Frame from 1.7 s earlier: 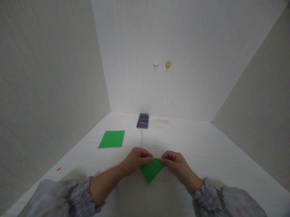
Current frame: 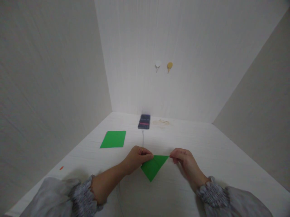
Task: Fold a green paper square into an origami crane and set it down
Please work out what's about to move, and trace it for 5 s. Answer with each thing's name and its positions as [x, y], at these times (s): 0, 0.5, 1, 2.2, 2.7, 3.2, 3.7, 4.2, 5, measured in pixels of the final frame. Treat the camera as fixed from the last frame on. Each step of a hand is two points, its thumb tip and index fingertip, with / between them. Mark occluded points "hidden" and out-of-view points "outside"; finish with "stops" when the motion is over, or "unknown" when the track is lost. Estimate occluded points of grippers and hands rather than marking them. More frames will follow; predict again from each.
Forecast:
folded green origami paper: [153, 166] [153, 172] [155, 171] [156, 171] [157, 172] [155, 174] [163, 166] [161, 164] [160, 166]
left hand: [154, 156]/[154, 160] [155, 163]/[154, 163] [156, 173]/[157, 168] unknown
right hand: [171, 152]/[172, 158] [161, 165]/[160, 165] [163, 164]/[160, 165] [166, 176]/[161, 170] [168, 174]/[164, 173] [158, 184]/[154, 176] [169, 163]/[165, 164] [170, 155]/[164, 151] [162, 162]/[162, 161]

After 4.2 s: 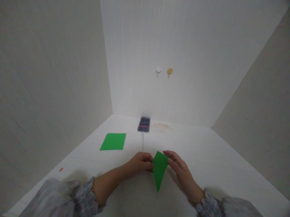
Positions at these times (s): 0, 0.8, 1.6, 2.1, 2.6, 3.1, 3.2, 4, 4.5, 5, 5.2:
folded green origami paper: [159, 168] [158, 170] [156, 174] [155, 174] [156, 175] [155, 176] [155, 177] [155, 177] [157, 175] stops
left hand: [156, 166]/[154, 165] [155, 163]/[155, 166] [154, 164]/[155, 167] [153, 163]/[154, 166] [154, 164]/[154, 167] [156, 166]/[154, 168] [156, 167]/[154, 170] [156, 166]/[155, 169] [155, 178]/[159, 168] stops
right hand: [168, 159]/[163, 155] [160, 166]/[160, 164] [163, 171]/[156, 167] [163, 173]/[154, 169] [163, 173]/[153, 169] [159, 164]/[155, 168] [156, 167]/[155, 172] [157, 168]/[156, 172] [160, 168]/[158, 170] [161, 168]/[158, 169] [160, 169]/[158, 172]

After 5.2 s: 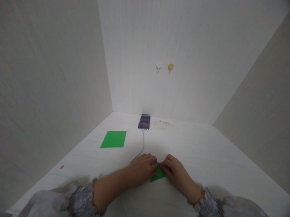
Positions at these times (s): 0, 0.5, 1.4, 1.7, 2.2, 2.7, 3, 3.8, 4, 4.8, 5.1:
left hand: [156, 176]/[160, 166] [157, 176]/[159, 166] [158, 176]/[162, 172] [158, 176]/[163, 172] [157, 177]/[164, 172] [157, 177]/[163, 172] [157, 176]/[164, 172] [159, 173]/[163, 169] [163, 176]/[164, 167] [159, 178]/[159, 163] [159, 178]/[160, 163]
right hand: [162, 166]/[160, 169] [163, 169]/[160, 172] [167, 175]/[162, 173] [170, 174]/[163, 173] [170, 176]/[163, 173] [169, 179]/[163, 173] [176, 178]/[172, 179] [168, 179]/[163, 172] [168, 178]/[163, 173] [173, 172]/[174, 180] [167, 176]/[160, 164]

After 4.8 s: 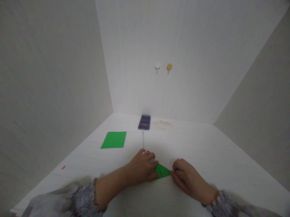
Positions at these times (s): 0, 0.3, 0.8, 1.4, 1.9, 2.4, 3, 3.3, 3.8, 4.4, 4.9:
folded green origami paper: [161, 172] [160, 172] [161, 172] [158, 171] [157, 168] [156, 154] [157, 157] stops
left hand: [159, 178]/[159, 163] [159, 178]/[159, 164] [158, 179]/[159, 163] [157, 181]/[159, 163] [159, 180]/[161, 160] [158, 162]/[161, 151] [159, 158]/[162, 152] [159, 159]/[163, 151] [158, 158]/[163, 152] [158, 161]/[161, 149] [154, 158]/[159, 149]
right hand: [173, 172]/[174, 180] [166, 176]/[159, 164] [175, 176]/[172, 179] [162, 172]/[162, 167] [159, 167]/[162, 165] [166, 148]/[156, 150] [160, 157]/[160, 147] [156, 164]/[160, 149] [157, 163]/[159, 149] [162, 164]/[159, 148] [162, 165]/[158, 151]

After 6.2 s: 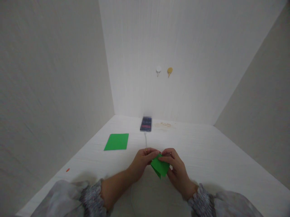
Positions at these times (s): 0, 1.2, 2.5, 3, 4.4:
folded green origami paper: [160, 166] [163, 165] [161, 165] [155, 159] [160, 160]
left hand: [159, 152]/[160, 153] [160, 159]/[162, 155] [158, 154]/[158, 157] [154, 148]/[154, 150] [159, 159]/[157, 150]
right hand: [166, 165]/[158, 160] [165, 166]/[158, 159] [168, 167]/[154, 159] [160, 168]/[157, 152] [161, 156]/[160, 159]

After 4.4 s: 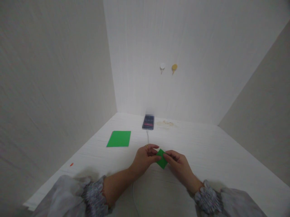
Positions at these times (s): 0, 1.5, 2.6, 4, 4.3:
right hand: [164, 155]/[162, 158] [168, 152]/[168, 157] [164, 155]/[164, 158] [161, 159]/[159, 158] [161, 162]/[158, 161]

